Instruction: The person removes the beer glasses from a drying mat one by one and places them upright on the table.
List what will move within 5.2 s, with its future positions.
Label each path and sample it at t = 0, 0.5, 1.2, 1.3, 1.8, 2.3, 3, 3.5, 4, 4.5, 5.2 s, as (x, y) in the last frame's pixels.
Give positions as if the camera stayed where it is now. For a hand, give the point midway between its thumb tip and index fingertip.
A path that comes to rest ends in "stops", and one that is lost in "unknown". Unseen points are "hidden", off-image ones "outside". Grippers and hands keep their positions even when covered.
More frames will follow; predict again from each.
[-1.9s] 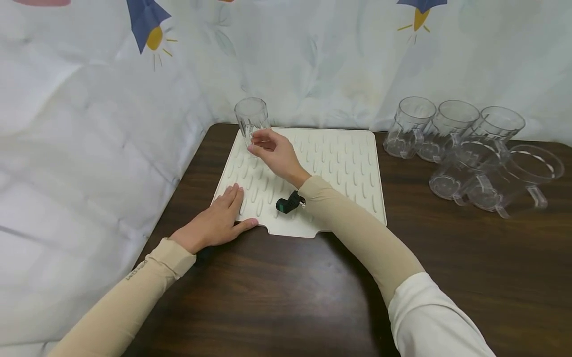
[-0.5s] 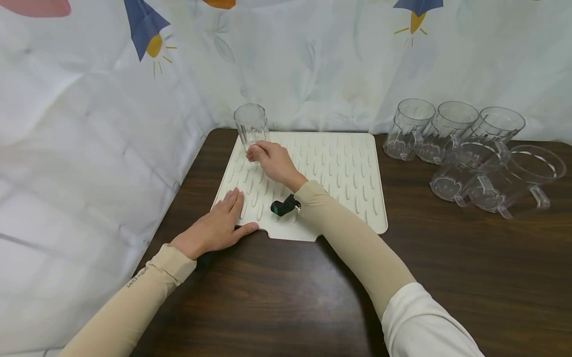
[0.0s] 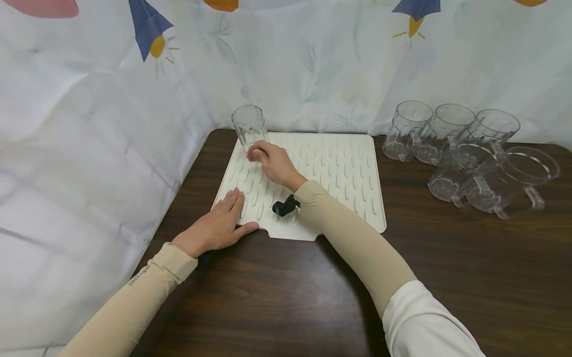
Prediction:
clear beer glass with handle: (251, 130) (251, 126) (265, 129) (268, 130) (281, 131) (290, 144) (305, 150) (318, 154) (328, 160) (336, 163) (340, 165)
right hand: (240, 152) (243, 148) (257, 148) (259, 148) (273, 152) (289, 166) (307, 178) (316, 183) (325, 189) (331, 194) (335, 198)

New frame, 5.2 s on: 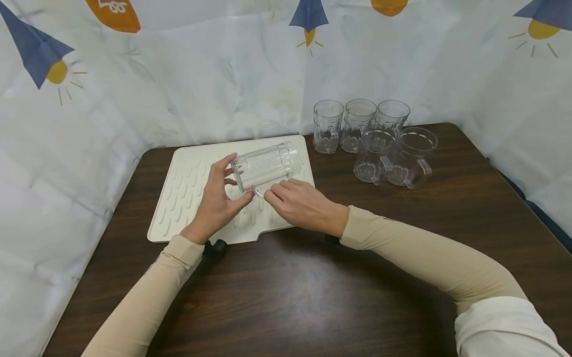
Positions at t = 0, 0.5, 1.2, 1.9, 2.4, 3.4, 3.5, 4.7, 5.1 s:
clear beer glass with handle: (265, 167) (270, 170) (283, 172) (281, 168) (281, 167) (287, 165) (287, 165) (288, 161) (289, 159)
left hand: (234, 173) (242, 178) (252, 182) (251, 179) (251, 177) (259, 174) (260, 174) stops
right hand: (264, 198) (271, 202) (276, 202) (309, 178) (306, 184) (290, 186) (290, 185) (294, 178) (296, 175)

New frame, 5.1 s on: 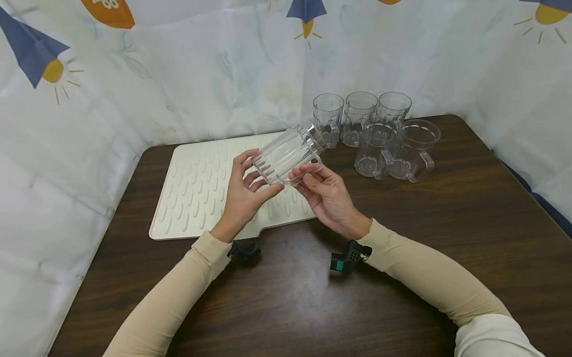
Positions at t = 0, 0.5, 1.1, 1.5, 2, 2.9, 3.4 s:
clear beer glass with handle: (288, 155) (290, 150) (296, 146) (302, 145) (312, 145) (332, 155) (339, 159)
left hand: (260, 167) (256, 171) (245, 177) (218, 181) (191, 194) (177, 213) (177, 215)
right hand: (295, 172) (297, 168) (301, 165) (307, 164) (314, 166) (330, 179) (335, 184)

